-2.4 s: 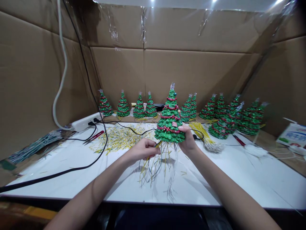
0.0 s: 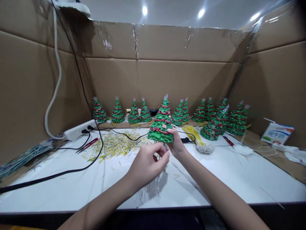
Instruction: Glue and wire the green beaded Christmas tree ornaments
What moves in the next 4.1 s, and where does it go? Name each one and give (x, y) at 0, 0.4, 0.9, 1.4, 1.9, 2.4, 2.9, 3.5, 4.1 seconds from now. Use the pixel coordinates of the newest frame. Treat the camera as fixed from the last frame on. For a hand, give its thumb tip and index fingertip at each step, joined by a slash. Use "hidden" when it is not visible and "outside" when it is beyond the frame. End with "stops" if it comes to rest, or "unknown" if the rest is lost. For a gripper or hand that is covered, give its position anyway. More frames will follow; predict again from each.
green Christmas tree ornament with yellow and white wires: (162, 125) (164, 124) (162, 124) (156, 131) (155, 132) (158, 129) (158, 129) (153, 135) (148, 140)
left hand: (168, 154)/(166, 160) (164, 156)/(165, 163) (167, 158)/(167, 161) (158, 158)/(160, 160) (155, 156)/(157, 159) (146, 149)/(146, 141) (150, 151)/(150, 156) (150, 155)/(146, 163) (146, 144)/(143, 151)
right hand: (167, 129)/(165, 125) (169, 128)/(166, 124) (169, 128)/(163, 125) (162, 132)/(156, 132) (161, 132)/(155, 129) (164, 129)/(159, 126) (164, 130)/(159, 128) (160, 131)/(152, 131) (156, 131)/(146, 145)

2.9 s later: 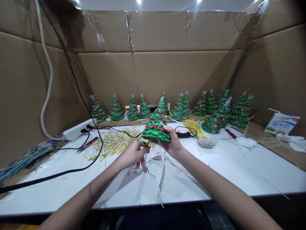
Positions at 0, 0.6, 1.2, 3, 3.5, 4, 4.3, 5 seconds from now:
green Christmas tree ornament with yellow and white wires: (157, 125) (153, 131) (147, 137) (152, 140) (152, 140) (155, 137) (153, 138) (151, 139)
left hand: (150, 148)/(150, 153) (150, 153)/(146, 160) (145, 141)/(142, 148) (151, 146)/(149, 152) (152, 146)/(150, 152) unknown
right hand: (163, 126)/(159, 124) (159, 127)/(152, 127) (155, 127)/(146, 142) unknown

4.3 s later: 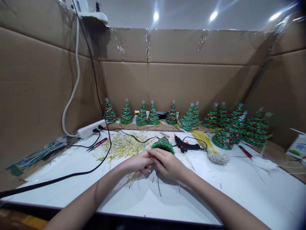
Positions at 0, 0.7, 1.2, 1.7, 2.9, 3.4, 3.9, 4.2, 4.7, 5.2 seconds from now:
green Christmas tree ornament with yellow and white wires: (163, 146) (162, 148) (164, 148) (168, 148) (171, 150) stops
left hand: (159, 161)/(152, 162) (156, 161)/(147, 165) (153, 161)/(150, 166) (153, 157)/(153, 161) (143, 142)/(142, 139) (144, 139)/(141, 143) (142, 136)/(139, 140) (142, 135)/(139, 140) (141, 133)/(138, 138) (136, 131)/(135, 140)
right hand: (156, 161)/(147, 153) (155, 162)/(147, 156) (154, 159)/(154, 163) (157, 157)/(156, 160) (161, 149)/(162, 157) (160, 149)/(163, 158) (159, 150)/(164, 159) (158, 150)/(163, 158) (158, 149)/(163, 158) (162, 147)/(165, 155)

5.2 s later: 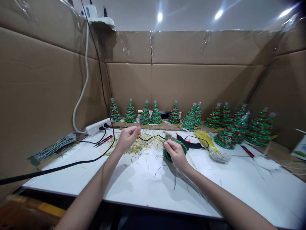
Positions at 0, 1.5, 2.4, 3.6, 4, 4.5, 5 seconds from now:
left hand: (140, 128)/(139, 136) (128, 124)/(128, 128) (137, 132)/(139, 129) (136, 129)/(137, 130) (150, 141)/(150, 143) (144, 133)/(139, 139) (151, 141)/(149, 143)
right hand: (165, 143)/(167, 151) (166, 144)/(170, 151) (166, 144)/(170, 151) (164, 147)/(170, 155) (162, 148)/(169, 156) stops

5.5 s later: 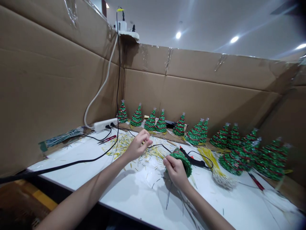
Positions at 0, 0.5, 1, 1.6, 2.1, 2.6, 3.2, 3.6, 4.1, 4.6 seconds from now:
left hand: (150, 139)/(146, 143) (153, 144)/(156, 146) (154, 147)/(153, 149) (157, 158)/(154, 151) (160, 161)/(155, 155) (153, 143)/(148, 147) (158, 153)/(154, 153) (155, 147)/(147, 149) (161, 160)/(161, 154) (158, 155)/(157, 157)

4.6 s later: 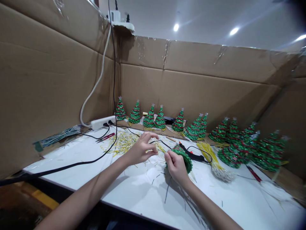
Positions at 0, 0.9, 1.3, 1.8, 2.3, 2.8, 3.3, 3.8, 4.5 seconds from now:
left hand: (157, 152)/(156, 154) (161, 156)/(161, 157) (150, 144)/(152, 144) (160, 155)/(160, 153) (168, 158)/(166, 162) (168, 159)/(167, 158) (169, 161)/(168, 158) (169, 158)/(165, 163) (167, 155)/(161, 163)
right hand: (166, 153)/(171, 163) (168, 150)/(171, 160) (169, 150)/(172, 161) (172, 148)/(172, 158) (169, 150)/(170, 159) (172, 147)/(173, 157) (171, 148)/(172, 158) (167, 150)/(169, 159) (167, 152)/(169, 161)

